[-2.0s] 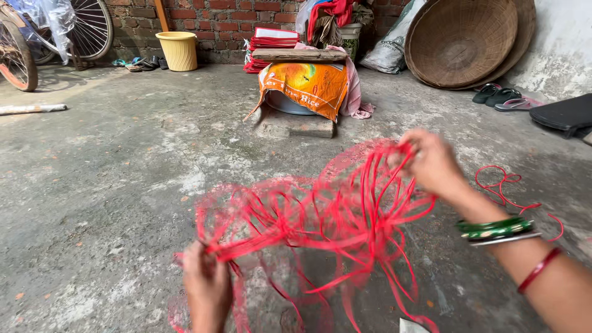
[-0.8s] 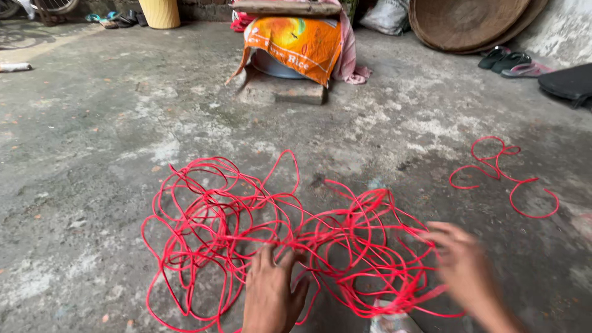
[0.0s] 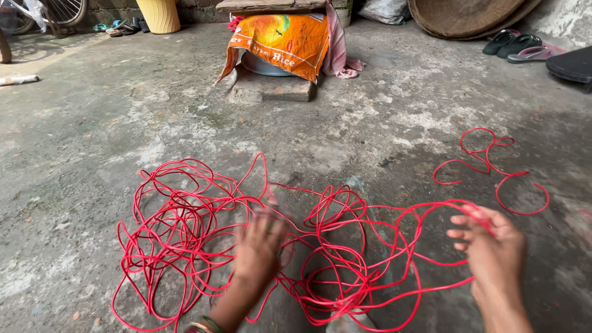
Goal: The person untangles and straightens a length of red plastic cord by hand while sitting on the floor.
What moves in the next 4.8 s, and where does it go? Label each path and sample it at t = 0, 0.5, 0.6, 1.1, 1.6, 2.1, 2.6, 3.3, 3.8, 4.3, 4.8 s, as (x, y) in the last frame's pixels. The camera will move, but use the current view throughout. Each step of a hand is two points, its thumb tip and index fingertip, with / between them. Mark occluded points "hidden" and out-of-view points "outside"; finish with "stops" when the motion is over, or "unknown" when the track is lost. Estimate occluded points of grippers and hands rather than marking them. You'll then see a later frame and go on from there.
long tangled red plastic cord: (273, 248) (267, 247) (265, 246) (263, 246) (258, 255) (248, 258) (259, 264) (259, 253) (260, 245) (255, 243) (289, 256)
left hand: (276, 246)/(284, 215) (305, 271)/(319, 262) (326, 273)/(312, 261) (305, 234)/(307, 237) (277, 248)/(287, 248) (321, 233)/(312, 220) (251, 232)/(256, 227) (369, 212)/(369, 182) (302, 256)/(295, 262) (285, 213)/(279, 204) (352, 125)/(357, 140)
right hand: (470, 219)/(467, 211) (398, 229)/(390, 215) (404, 225)/(396, 212) (383, 251)/(385, 209) (337, 258)/(332, 250) (308, 264)/(310, 264) (385, 205)/(370, 207) (362, 228)/(353, 225) (378, 221)/(363, 222) (377, 225)/(366, 231) (396, 203)/(413, 177)

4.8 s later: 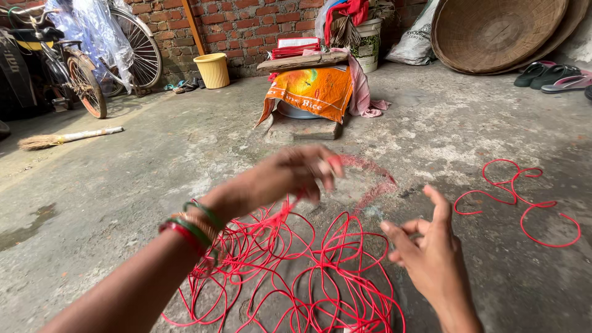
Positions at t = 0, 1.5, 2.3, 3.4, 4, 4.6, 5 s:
long tangled red plastic cord: (287, 264) (281, 275) (281, 275) (286, 272) (283, 275) (284, 280) (289, 277)
left hand: (331, 167)/(340, 178) (376, 241)/(375, 252) (356, 229)/(359, 235) (363, 290)/(348, 292) (365, 264)/(363, 265) (361, 234)/(358, 237) (322, 215)/(319, 231)
right hand: (391, 230)/(409, 208) (532, 199)/(491, 227) (479, 204)/(459, 231) (472, 198)/(453, 209) (385, 228)/(372, 235) (382, 232)/(369, 241) (381, 235)/(371, 251)

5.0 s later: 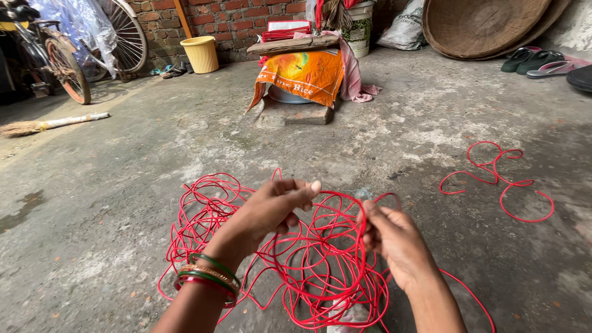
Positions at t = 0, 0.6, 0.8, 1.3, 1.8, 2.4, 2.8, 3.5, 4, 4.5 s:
long tangled red plastic cord: (282, 248) (288, 245) (288, 247) (281, 250) (283, 248) (284, 248) (290, 244) (252, 261) (244, 269) (242, 272)
left hand: (314, 187)/(310, 203) (306, 227)/(271, 190) (277, 222)/(280, 132) (309, 234)/(278, 220) (323, 259)/(319, 276) (338, 238)/(316, 250) (275, 141)/(284, 144) (261, 161)/(299, 169) (196, 169)/(234, 157) (212, 105)/(248, 121)
right hand: (369, 207)/(359, 223) (402, 193)/(388, 198) (408, 193)/(394, 196) (418, 191)/(406, 190) (423, 184)/(408, 188) (411, 187)/(397, 202) (419, 192)/(406, 205) (335, 159)/(326, 173) (267, 199)/(279, 209) (206, 157)/(207, 151)

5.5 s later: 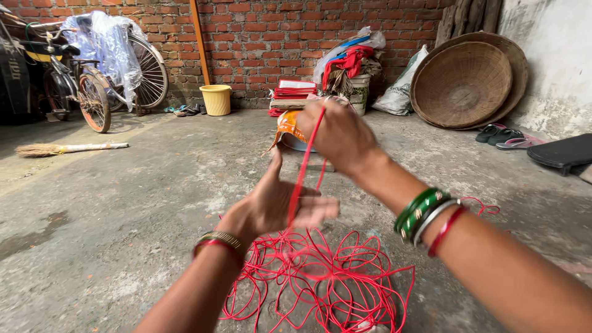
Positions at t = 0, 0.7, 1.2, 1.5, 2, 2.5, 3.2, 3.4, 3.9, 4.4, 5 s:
long tangled red plastic cord: (314, 273) (307, 274) (304, 275) (302, 276) (300, 288) (291, 279) (290, 277) (295, 276) (294, 286) (293, 279) (280, 285)
left hand: (278, 149)/(326, 194) (322, 99)/(347, 85) (192, 131)/(205, 140) (158, 132)/(174, 121) (251, 163)/(269, 177) (151, 136)/(153, 150) (189, 141)/(201, 152) (195, 123)/(214, 131) (216, 153)/(230, 155) (71, 186)/(68, 197) (243, 181)/(256, 187)
right hand: (312, 125)/(314, 127) (328, 201)/(338, 188) (397, 267)/(406, 249) (383, 277)/(386, 259) (266, 152)/(272, 153) (265, 321)/(249, 293) outside/(223, 309) (210, 323)/(222, 295) (234, 202)/(234, 215) (310, 176)/(319, 190) (230, 146)/(233, 150)

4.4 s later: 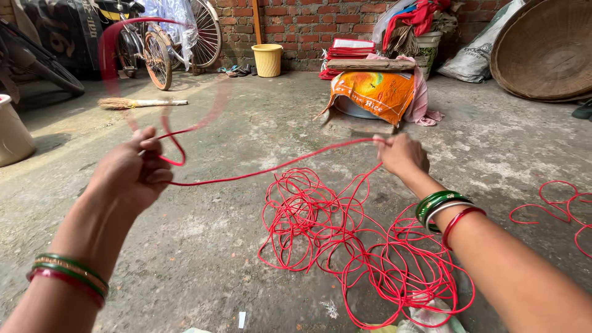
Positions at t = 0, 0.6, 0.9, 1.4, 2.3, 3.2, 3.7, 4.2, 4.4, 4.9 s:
long tangled red plastic cord: (352, 240) (344, 243) (347, 240) (340, 240) (338, 238) (334, 239) (340, 239) (333, 241) (333, 241) (340, 241)
left hand: (155, 130)/(154, 140) (310, 137)/(321, 145) (265, 98)/(279, 117) (239, 177)/(227, 186) (157, 97)/(174, 109) (148, 146)/(154, 167) (309, 197)/(312, 211) (283, 209)/(285, 214) (262, 202)/(260, 205) (310, 205)/(317, 215)
right hand: (373, 139)/(381, 155) (306, 96)/(306, 102) (299, 221)/(308, 212) (307, 140)/(315, 155) (316, 206)/(334, 221) (345, 211)/(358, 211) (312, 192)/(326, 200) (336, 212)/(328, 201) (342, 216)/(337, 208) (323, 215)/(315, 192)

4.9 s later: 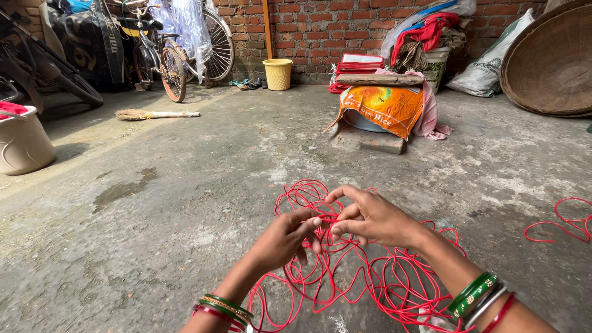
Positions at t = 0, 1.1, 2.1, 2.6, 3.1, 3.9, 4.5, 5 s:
long tangled red plastic cord: (352, 254) (355, 248) (350, 248) (360, 250) (357, 247) (365, 247) (367, 243) (378, 246)
left hand: (321, 216)/(328, 227) (318, 248)/(311, 244) (309, 216)/(305, 219) (346, 211)/(328, 205) (276, 189)/(266, 171) (312, 205)/(303, 173) (264, 153)/(268, 161) (442, 173)/(425, 196)
right hand: (334, 227)/(327, 203) (377, 188)/(374, 191) (349, 225)/(327, 223) (364, 205)/(356, 224) (385, 202)/(386, 220) (400, 188)/(400, 205) (431, 183)/(431, 200) (437, 161)/(432, 178)

